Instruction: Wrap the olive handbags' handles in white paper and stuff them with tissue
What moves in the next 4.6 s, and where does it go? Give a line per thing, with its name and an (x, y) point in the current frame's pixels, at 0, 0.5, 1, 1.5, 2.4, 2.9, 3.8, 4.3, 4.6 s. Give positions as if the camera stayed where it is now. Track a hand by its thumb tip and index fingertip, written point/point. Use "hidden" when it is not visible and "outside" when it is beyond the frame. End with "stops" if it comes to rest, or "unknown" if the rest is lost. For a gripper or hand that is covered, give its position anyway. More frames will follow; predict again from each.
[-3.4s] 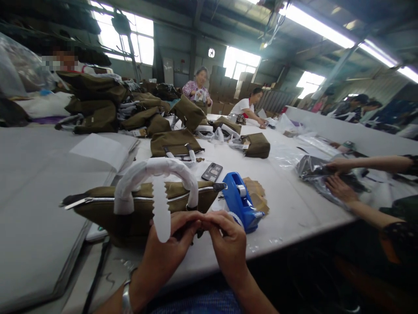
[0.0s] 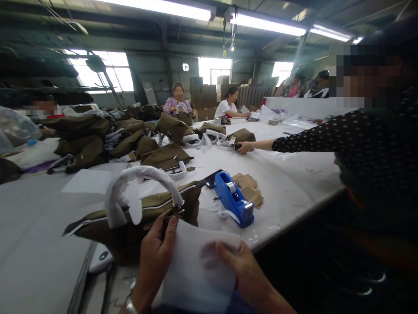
olive handbag with white-wrapped handles: (138, 222) (137, 232) (138, 227) stops
white wrapping paper sheet: (199, 269) (202, 282) (173, 255) (185, 248) (182, 252) (179, 256) (166, 262) (171, 249) (175, 254)
leopard-print bag charm: (170, 223) (186, 242) (183, 238) (182, 236) (183, 232) (179, 232) hidden hidden hidden
left hand: (176, 218)/(175, 214) (186, 233)/(195, 238) (185, 231)/(197, 236) (182, 234)/(191, 249) (182, 230)/(182, 226) (181, 231)/(182, 230) (168, 234)/(161, 227) (164, 248)/(173, 234) (167, 245)/(166, 238)
right hand: (218, 243)/(211, 239) (197, 230)/(189, 230) (190, 229)/(184, 233) (180, 221)/(179, 226) (195, 218)/(188, 213) (187, 230)/(186, 220) (176, 229)/(180, 232) (175, 230)/(183, 233) (179, 226)/(180, 228)

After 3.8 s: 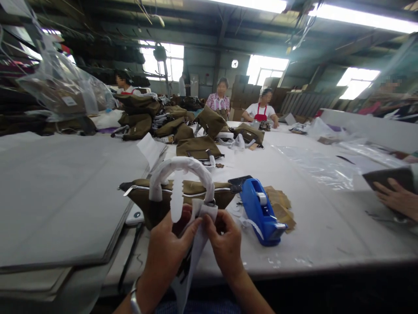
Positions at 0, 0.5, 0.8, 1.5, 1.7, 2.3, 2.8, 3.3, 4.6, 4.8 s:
olive handbag with white-wrapped handles: (178, 201) (176, 202) (177, 202) (177, 200) (178, 201) (177, 201) (170, 199) (171, 195) (174, 197) (175, 196)
white wrapping paper sheet: (195, 244) (201, 234) (203, 240) (203, 240) (206, 240) (199, 254) (196, 236) (196, 233) (190, 247) (191, 247)
left hand: (199, 219)/(191, 210) (193, 230)/(202, 221) (195, 229)/(195, 222) (211, 222)/(208, 217) (212, 221)/(208, 217) (210, 220)/(204, 214) (208, 216)/(202, 211) (207, 215)/(202, 209) (205, 219)/(204, 212) (205, 220)/(205, 212)
right hand: (205, 218)/(207, 221) (204, 218)/(209, 223) (208, 216)/(207, 218) (204, 254)/(207, 237) (201, 262)/(203, 251) (204, 265)/(202, 273) (271, 208)/(270, 214) (296, 226)/(287, 231) (204, 210)/(207, 224) (205, 209)/(215, 225)

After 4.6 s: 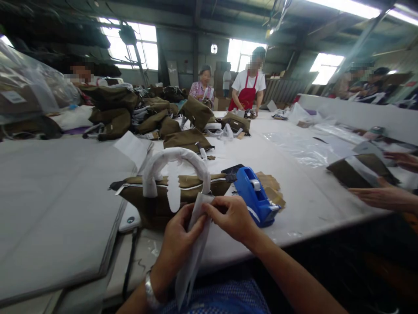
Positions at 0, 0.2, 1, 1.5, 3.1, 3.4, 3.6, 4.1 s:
white wrapping paper sheet: (195, 244) (195, 244) (201, 243) (203, 237) hidden hidden hidden (191, 226)
left hand: (206, 214)/(203, 207) (206, 215)/(204, 207) (211, 217)/(204, 209) (210, 206)/(204, 203) unknown
right hand: (204, 206)/(209, 218) (204, 205)/(216, 218) (204, 207)/(204, 209) (205, 248)/(205, 233) (269, 192)/(263, 199) (289, 198)/(280, 202) (287, 207)/(277, 212) (275, 229)/(268, 230)

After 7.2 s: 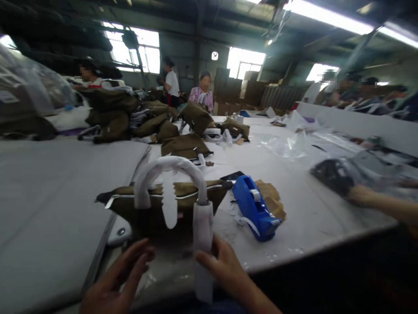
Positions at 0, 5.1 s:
white wrapping paper sheet: (203, 249) (215, 266)
left hand: (136, 257)/(132, 245) (203, 227)/(204, 193)
right hand: (195, 250)/(194, 238) (292, 174)/(287, 172)

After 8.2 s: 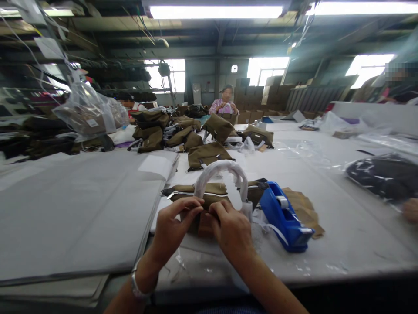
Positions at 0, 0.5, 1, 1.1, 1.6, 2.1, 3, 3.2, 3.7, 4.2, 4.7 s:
left hand: (201, 208)/(201, 208) (201, 209)/(202, 210) (203, 210)/(202, 208) (202, 210)/(202, 209) (203, 207)/(211, 200) (203, 206)/(205, 205) stops
right hand: (211, 215)/(211, 214) (208, 212)/(208, 204) (213, 210)/(203, 206) (211, 210)/(204, 208) (211, 203)/(210, 205) stops

